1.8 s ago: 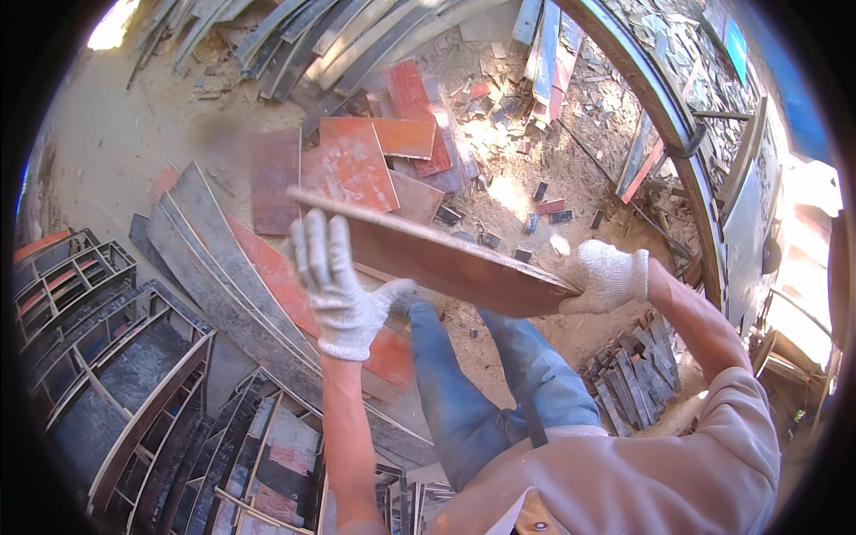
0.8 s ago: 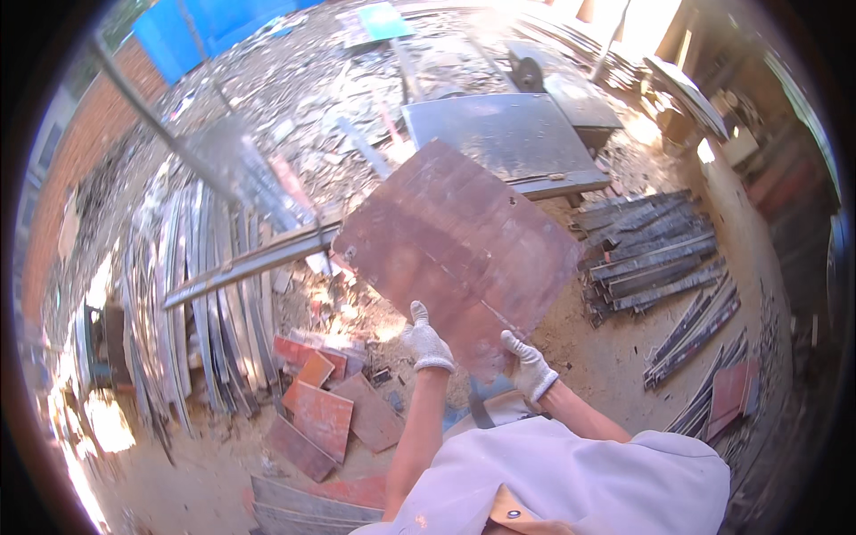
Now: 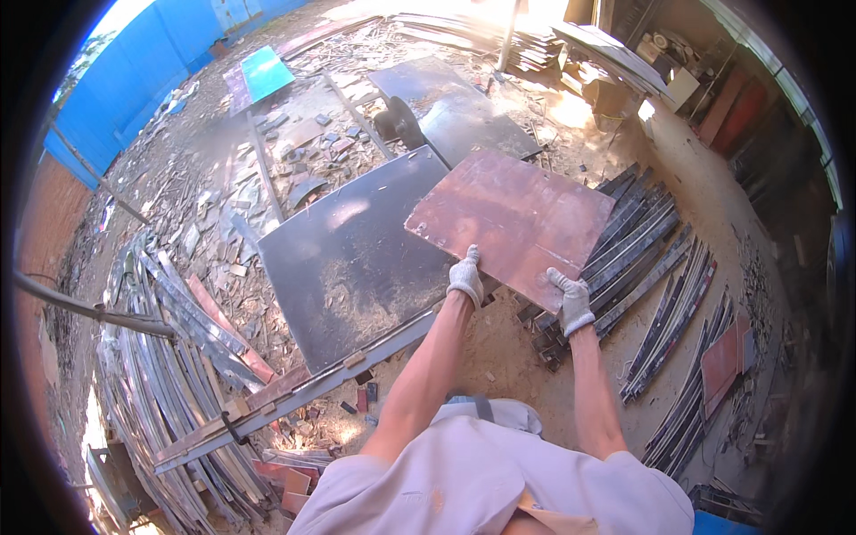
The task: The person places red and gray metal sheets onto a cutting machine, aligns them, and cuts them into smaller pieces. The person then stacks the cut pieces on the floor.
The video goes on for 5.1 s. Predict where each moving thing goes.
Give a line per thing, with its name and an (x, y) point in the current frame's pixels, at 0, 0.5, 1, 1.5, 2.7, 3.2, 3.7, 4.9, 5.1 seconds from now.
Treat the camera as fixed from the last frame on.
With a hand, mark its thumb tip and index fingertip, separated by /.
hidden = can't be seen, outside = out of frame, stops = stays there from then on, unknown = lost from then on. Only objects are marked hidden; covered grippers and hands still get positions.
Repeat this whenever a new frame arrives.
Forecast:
dark red plywood panel: (511, 225) (513, 162) (503, 121) (497, 118) (353, 264) (328, 293) stops
orange plywood panel: (315, 510) (315, 510) (315, 510) (315, 510) (315, 510) (315, 510) (315, 510) (325, 513) (316, 530)
worn reddish plywood panel: (355, 503) (355, 503) (355, 503) (355, 503) (355, 503) (355, 503) (355, 503) (366, 504) (364, 523)
left hand: (481, 247)/(487, 256) (502, 196)/(507, 204) (492, 154)/(497, 160) (475, 150)/(477, 161) (315, 310)/(309, 315) (306, 358)/(299, 357) (419, 505)/(421, 506) (370, 506)/(371, 501) (365, 526)/(367, 524)
right hand: (558, 274)/(559, 279) (561, 193)/(562, 199) (541, 144)/(552, 150) (526, 141)/(535, 147) (430, 296)/(447, 290) (413, 308)/(429, 303) (375, 396)/(367, 397) (325, 513)/(333, 508) (321, 534)/(327, 530)

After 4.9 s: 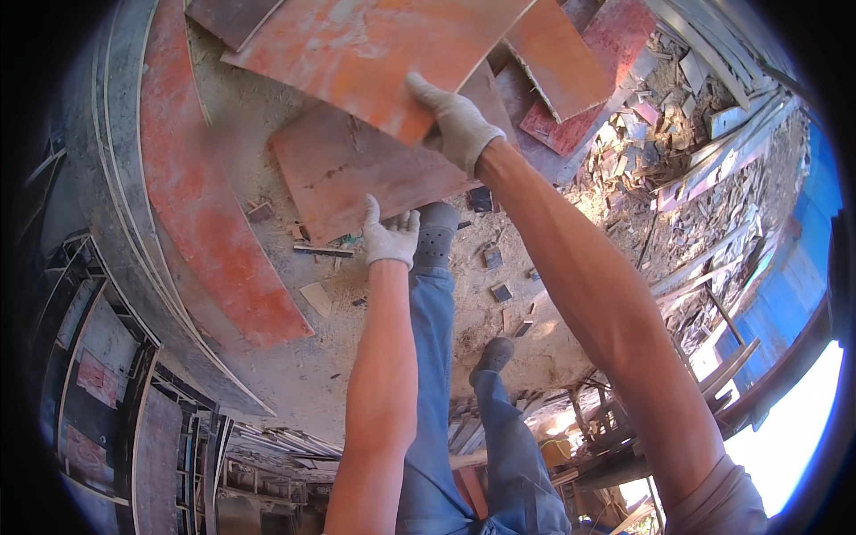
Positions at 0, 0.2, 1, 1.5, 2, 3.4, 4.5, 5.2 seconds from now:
orange plywood panel: (381, 47) (353, 27) outside outside (616, 492) (641, 439) (622, 433) (625, 425)
worn reddish plywood panel: (368, 167) (327, 195) outside outside (651, 521) (678, 466) (689, 413) (731, 409)
left hand: (369, 196)/(385, 203) (324, 208)/(336, 219) (244, 499)/(248, 464) outside outside/(625, 534) (682, 494)/(681, 482) (649, 443)/(650, 434) (612, 454)/(629, 446)
right hand: (410, 78)/(409, 103) (352, 82)/(365, 107) outside outside (577, 513)/(588, 510) (649, 451)/(644, 447) (584, 463)/(580, 460) (583, 460)/(582, 457)

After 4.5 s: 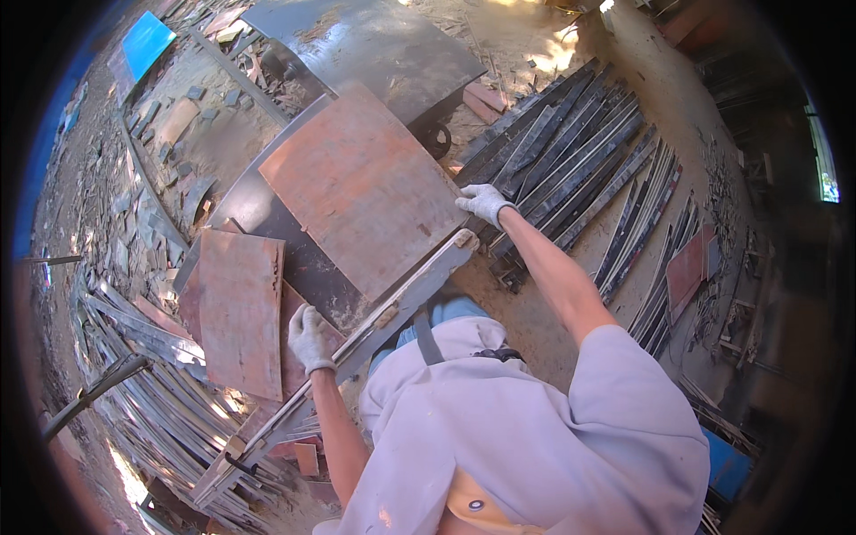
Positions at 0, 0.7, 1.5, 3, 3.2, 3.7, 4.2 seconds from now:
orange plywood panel: (364, 190) (354, 205) (320, 170) (231, 86) (232, 80) (281, 140) (342, 198)
worn reddish plywood panel: (242, 310) (138, 176) stops
gray sliding saw table with fence: (308, 261) (308, 261) (257, 213) (179, 133) (173, 126) (212, 200) (265, 259)
left hand: (308, 308)/(304, 306) (374, 298)/(342, 303) (332, 268)/(309, 266) (227, 148)/(218, 155) (231, 142)/(220, 148) (300, 222)/(280, 221) (352, 288)/(322, 292)
right hand: (457, 202)/(459, 200) (447, 224)/(450, 213) (409, 194)/(413, 170) (280, 131)/(260, 126) (282, 127)/(261, 119) (346, 212)/(328, 187) (388, 193)/(411, 162)

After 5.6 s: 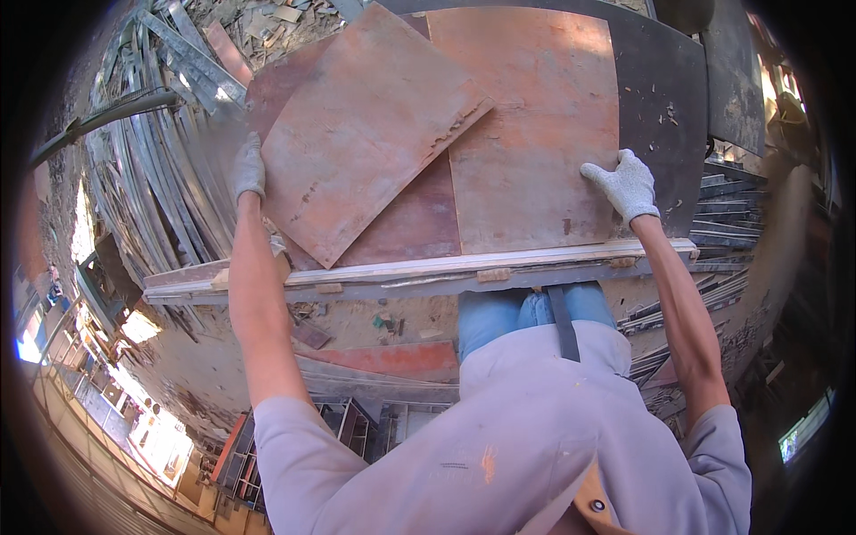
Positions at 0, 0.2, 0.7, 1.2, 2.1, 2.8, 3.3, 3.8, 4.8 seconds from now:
dark red plywood panel: (408, 221) (401, 221) (328, 160) stops
orange plywood panel: (532, 127) (526, 128) (516, 129) (476, 127) stops
worn reddish plywood panel: (364, 134) (364, 134) (342, 134) (393, 125) (626, 112) (619, 118) (622, 73) (634, 20) outside
gray sliding saw table with fence: (655, 134) (655, 134) (655, 134) (655, 134) (655, 134) (655, 134) (703, 95) (698, 24) hidden
left hand: (255, 131)/(256, 138) (247, 138)/(244, 142) (236, 150)/(241, 175) (288, 200)/(310, 207) (623, 186)/(598, 168) (624, 217)/(615, 199) (630, 164)/(622, 145) (636, 86)/(623, 69) outside
right hand: (585, 170)/(619, 166) (577, 169)/(611, 164) (572, 169)/(609, 157) (575, 219)/(579, 178) (681, 200)/(684, 188) (678, 204)/(680, 190) (686, 158)/(688, 153) (692, 157)/(695, 152) (708, 133)/(703, 141)

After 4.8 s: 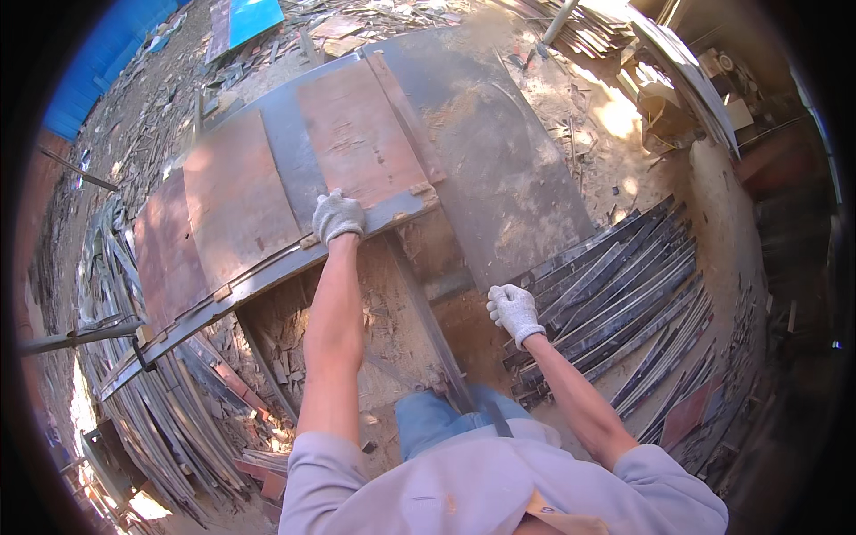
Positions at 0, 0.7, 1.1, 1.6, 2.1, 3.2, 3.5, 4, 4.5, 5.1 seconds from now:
worn reddish plywood panel: (358, 138) (388, 206) (426, 310) (397, 380) (430, 403) (448, 456) (457, 504) (461, 489) (471, 487) (496, 361)
gray sliding saw table with fence: (294, 167) (321, 238) (425, 355) stops
left hand: (343, 200)/(340, 196) (379, 292)/(371, 278) (441, 386)/(423, 379) (446, 407)/(422, 391) (339, 389)/(363, 351) (349, 479)/(333, 422) outside/(370, 514) (397, 469)/(373, 444) (429, 491)/(407, 459) (401, 360)/(386, 353)
right hand: (488, 288)/(486, 299) (491, 307)/(500, 299) (481, 370)/(493, 355) (453, 448)/(453, 414) (515, 454)/(513, 437) (524, 464)/(523, 452) (511, 479)/(514, 470) (510, 477)/(510, 468) (526, 473)/(527, 463) (571, 341)/(579, 324)

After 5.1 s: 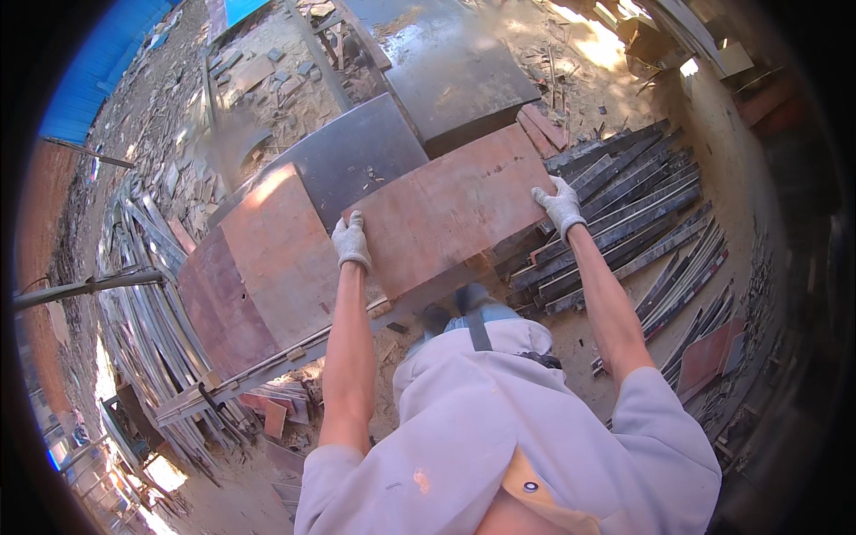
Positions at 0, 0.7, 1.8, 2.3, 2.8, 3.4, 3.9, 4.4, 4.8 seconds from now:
worn reddish plywood panel: (451, 210) (450, 218) (405, 178) (399, 180) (401, 177) (393, 166) (384, 146) (356, 102) (325, 69)
gray sliding saw table with fence: (348, 174) (348, 174) (348, 174) (348, 174) (348, 174) (323, 108) (314, 88) (300, 50) (294, 21)
left hand: (358, 211)/(349, 212) (414, 275)/(386, 264) (372, 227)/(342, 221) (369, 228)/(345, 222) (368, 226)/(344, 221) (362, 216)/(339, 212) (350, 192)/(332, 190) (320, 137)/(307, 140) (302, 97)/(291, 102)
right hand: (529, 190)/(539, 178) (528, 210)/(534, 194) (484, 176)/(495, 158) (480, 177)/(490, 159) (482, 174)/(487, 159) (475, 160)/(483, 151) (466, 143)/(476, 129) (441, 94)/(442, 88) (413, 55)/(423, 49)

